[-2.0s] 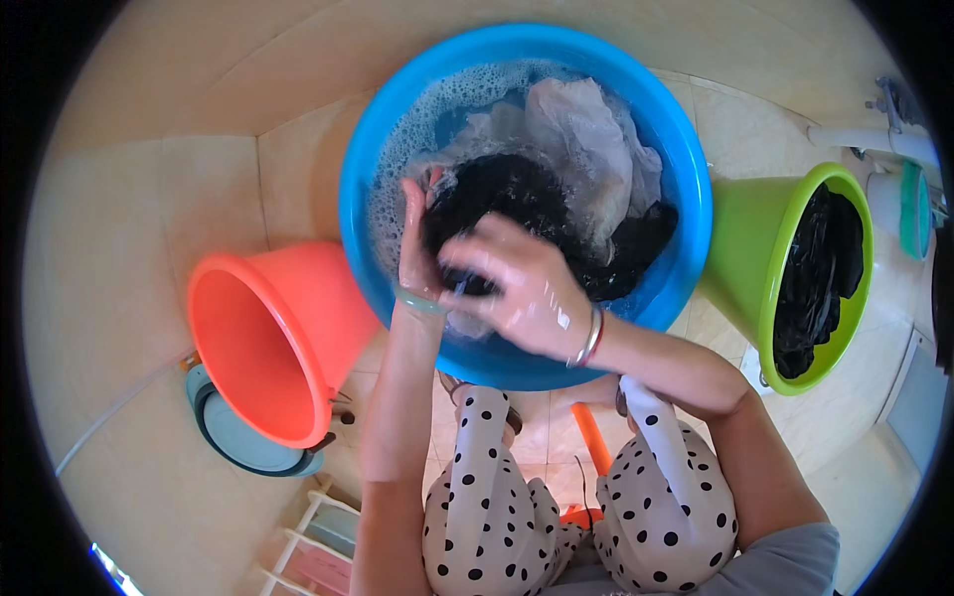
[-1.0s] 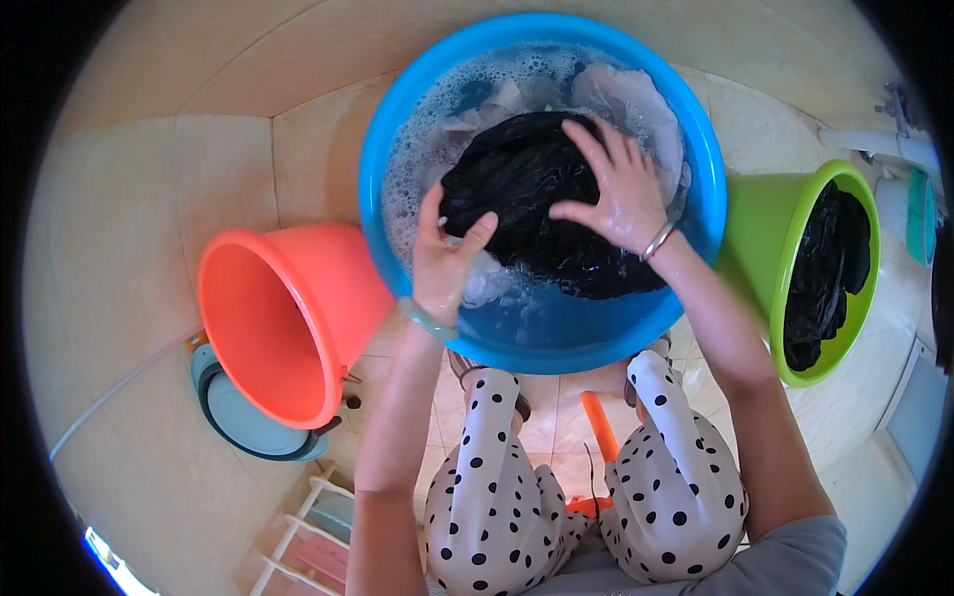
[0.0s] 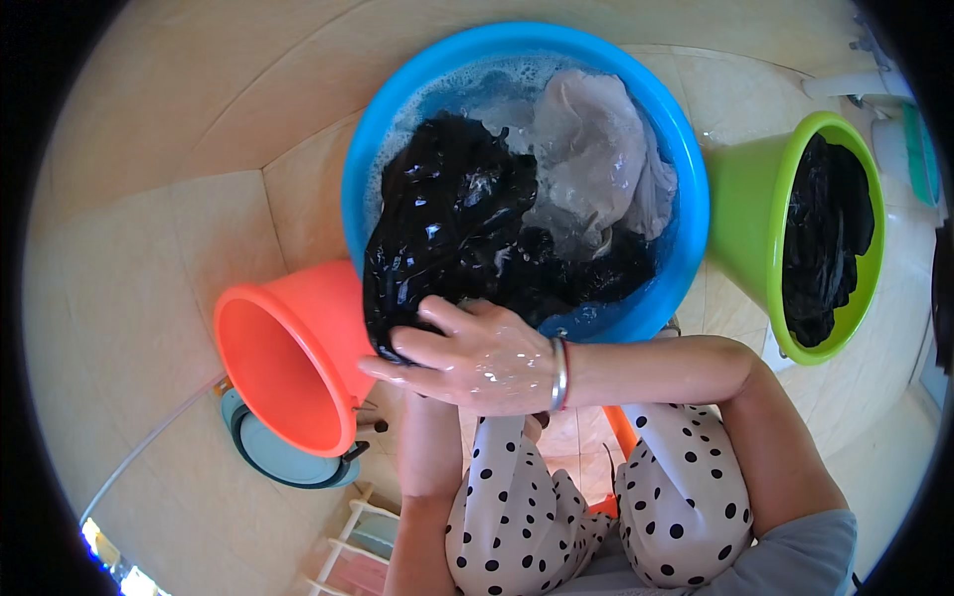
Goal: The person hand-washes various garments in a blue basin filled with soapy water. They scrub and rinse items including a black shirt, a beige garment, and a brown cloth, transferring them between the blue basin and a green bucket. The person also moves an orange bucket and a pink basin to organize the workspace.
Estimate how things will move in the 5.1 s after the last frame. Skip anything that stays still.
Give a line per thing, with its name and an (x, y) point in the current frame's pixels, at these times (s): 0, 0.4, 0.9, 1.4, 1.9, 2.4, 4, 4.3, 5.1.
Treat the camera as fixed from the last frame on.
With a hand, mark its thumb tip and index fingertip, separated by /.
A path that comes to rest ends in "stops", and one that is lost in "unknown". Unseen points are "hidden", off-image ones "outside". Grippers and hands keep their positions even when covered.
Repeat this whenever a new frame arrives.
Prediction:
black garment: (455, 223) (431, 198) (492, 199) (493, 217) (458, 204) (489, 224) (305, 257) (382, 329) (340, 358)
left hand: (379, 224)/(431, 189) (371, 219)/(409, 185) (441, 205)/(423, 191) (423, 197)/(455, 179) (403, 235)/(431, 206) (435, 219)/(432, 192) (59, 298)/(88, 202) (335, 288)/(310, 179) (226, 357)/(120, 163)
right hand: (433, 372)/(370, 359) (407, 307)/(404, 274) (515, 163)/(528, 136) (453, 238)/(451, 229) (414, 326)/(432, 311) (516, 162)/(516, 159) (506, 251)/(494, 224) (425, 287)/(453, 277) (355, 388)/(310, 111)

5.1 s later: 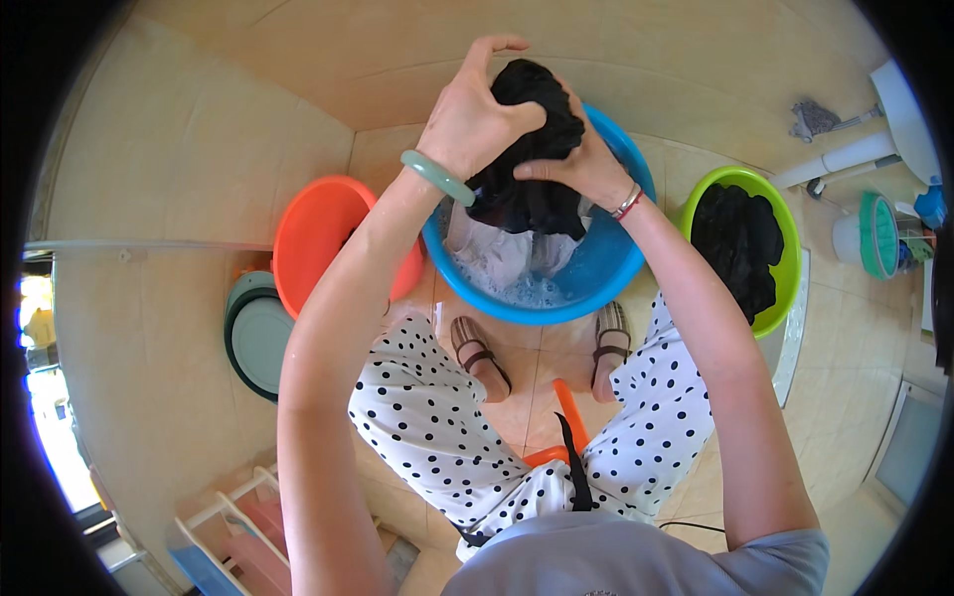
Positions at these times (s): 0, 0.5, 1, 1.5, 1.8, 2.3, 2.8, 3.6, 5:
black garment: (529, 152) (563, 163) (569, 184) (562, 187) (554, 198) (558, 205) (524, 185) (541, 187) (769, 263)
left hand: (531, 111)/(520, 51) (488, 193)/(546, 187) (536, 184)/(561, 177) (531, 169)/(533, 152) (498, 176)/(536, 170) (527, 185)/(542, 170) (449, 186)/(505, 175) (549, 206)/(553, 191) (782, 259)/(750, 213)
right hand: (522, 171)/(545, 85) (589, 132)/(573, 119) (587, 125)/(551, 137) (553, 139)/(561, 128) (547, 150)/(550, 139) (573, 122)/(531, 130) (535, 148)/(551, 135) (531, 135)/(507, 144) (810, 264)/(806, 257)

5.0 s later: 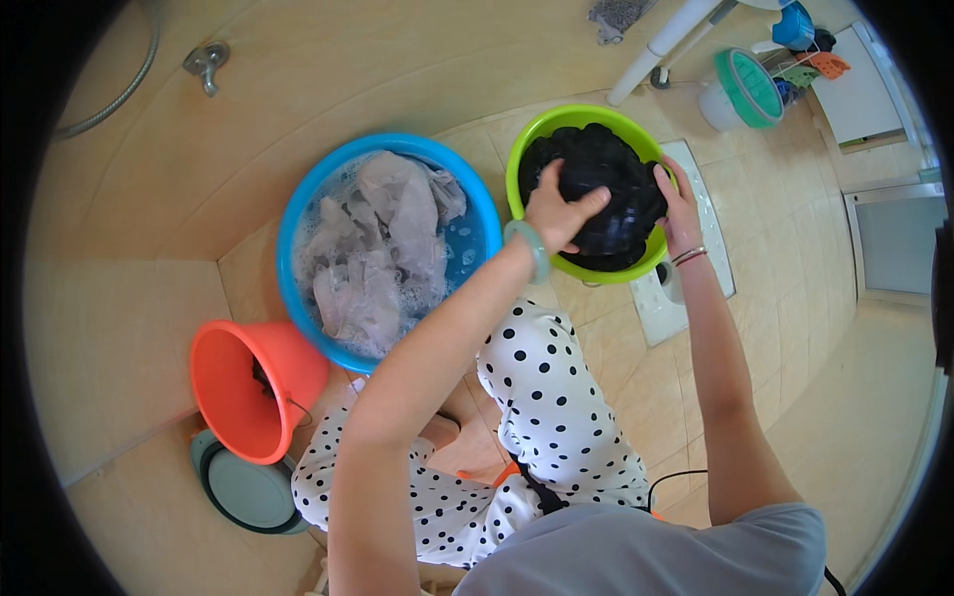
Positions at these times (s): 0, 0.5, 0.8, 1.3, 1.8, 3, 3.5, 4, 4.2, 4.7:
black garment: (608, 197) (592, 204) (568, 203) stops
beige trousers: (380, 246) (380, 246) (380, 246) (377, 240) (362, 254) (285, 335) (216, 276) (195, 280) (249, 297) (215, 350)
left hand: (606, 192)/(558, 161) (586, 229)/(581, 200) (389, 305)/(346, 275) (397, 316)/(376, 289) (376, 302)/(370, 294) (245, 315)/(231, 313) unknown
right hand: (657, 169)/(654, 162) (610, 208)/(627, 177) (533, 212)/(525, 167) (419, 291)/(393, 270) (386, 266)/(385, 257) (333, 204)/(328, 190) unknown

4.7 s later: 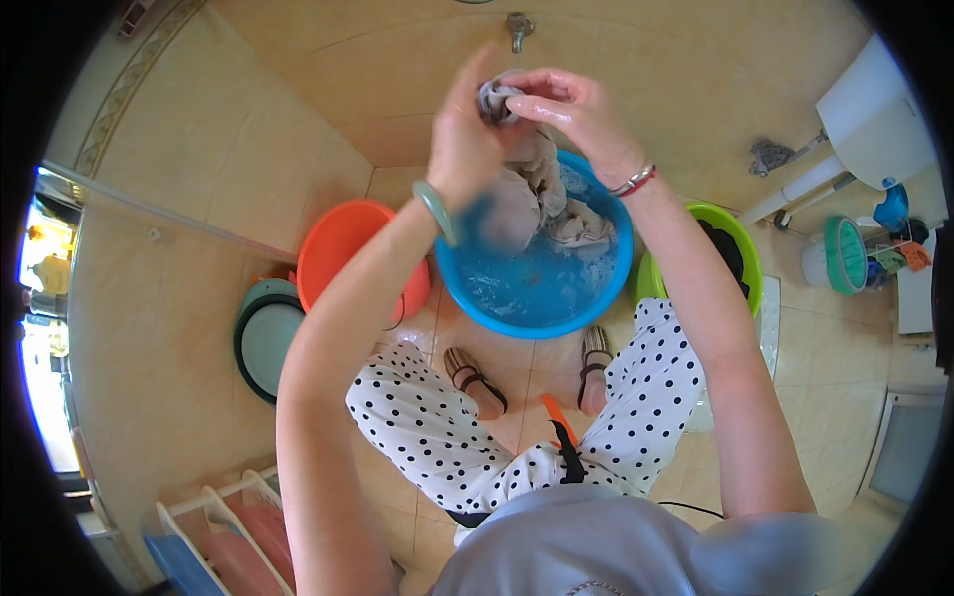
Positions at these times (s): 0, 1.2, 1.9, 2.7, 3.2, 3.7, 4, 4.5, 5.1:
beige trousers: (525, 176) (541, 205) (554, 289) (569, 248) (557, 218) (550, 219) (550, 236) (566, 224) (575, 208)
left hand: (530, 127)/(487, 55) (454, 226)/(442, 228) (527, 232)/(541, 228) (529, 253)/(558, 244) (574, 259)/(524, 216) (566, 254)/(536, 238) (517, 233)/(540, 225) (516, 243)/(538, 223) (584, 242)/(561, 219)
right hand: (518, 106)/(514, 82) (602, 169)/(602, 135) (575, 343)/(552, 282) (574, 234)/(561, 226) (554, 195)/(549, 183) (555, 201)/(558, 183) (588, 172)/(577, 174) (581, 211)/(561, 212) (550, 198)/(543, 196)

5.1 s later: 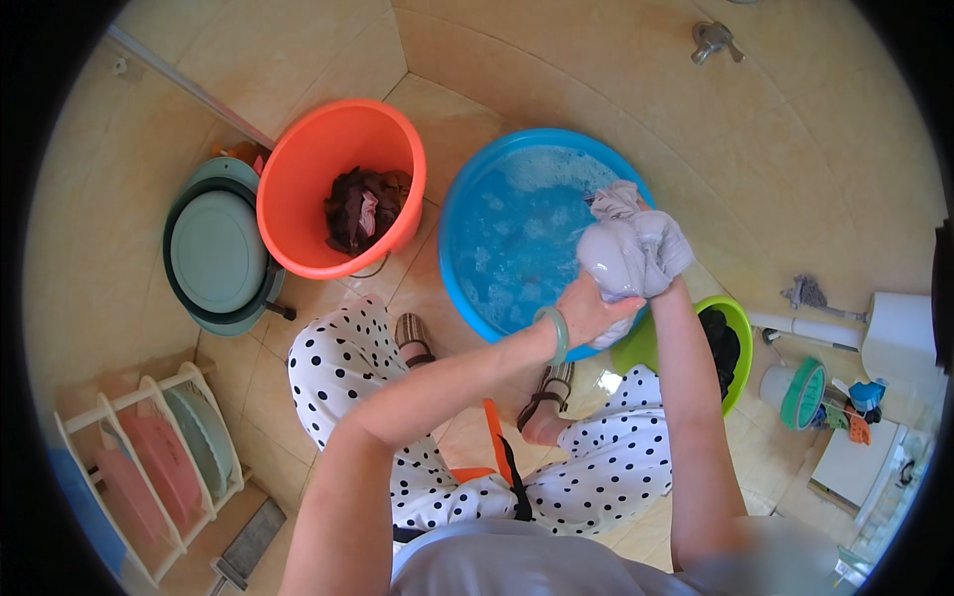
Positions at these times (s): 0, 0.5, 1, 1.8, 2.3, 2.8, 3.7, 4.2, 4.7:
beige trousers: (632, 250) (589, 254) (577, 264) (629, 276) (609, 243) (610, 256) (745, 360) (720, 338) (721, 346)
left hand: (636, 302)/(618, 258) (601, 289)/(585, 258) (592, 264)/(579, 255) (615, 243)/(645, 257) (621, 282)/(589, 246) (605, 286)/(575, 239) (731, 366)/(740, 331) (709, 355)/(708, 326) (639, 249)/(639, 232)
right hand: (610, 222)/(600, 212) (595, 203)/(608, 199) (597, 212)/(589, 187) (641, 208)/(640, 208) (604, 198)/(606, 196) (608, 214)/(615, 209) (766, 366)/(756, 349) (684, 354)/(720, 341) (673, 265)/(655, 255)

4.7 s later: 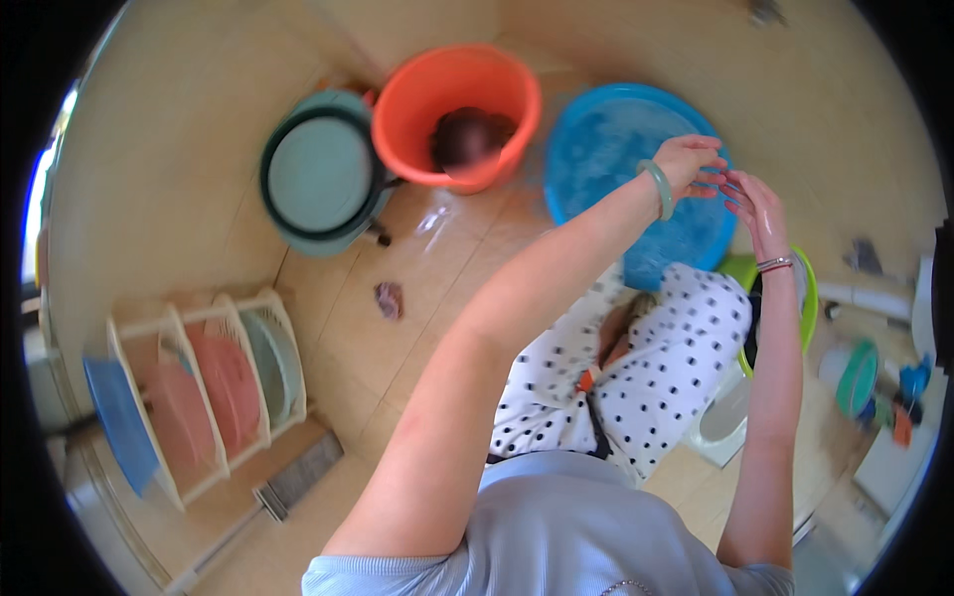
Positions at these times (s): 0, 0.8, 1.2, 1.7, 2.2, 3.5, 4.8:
bunch of lilac and brown socks: (389, 299) (415, 306) (587, 169) (652, 177) (690, 159) (669, 183) (643, 186)
left hand: (710, 155)/(709, 148) (424, 308)/(415, 302) (589, 205)/(586, 169) (608, 181)/(607, 169) (637, 164)/(633, 159) (630, 205)/(629, 213) (627, 192)/(625, 202)
right hand: (739, 178)/(724, 175) (626, 188)/(629, 193) (616, 177)/(611, 167) (675, 206)/(681, 202) (701, 192)/(705, 187) (701, 209)/(703, 204) (653, 223)/(650, 225)

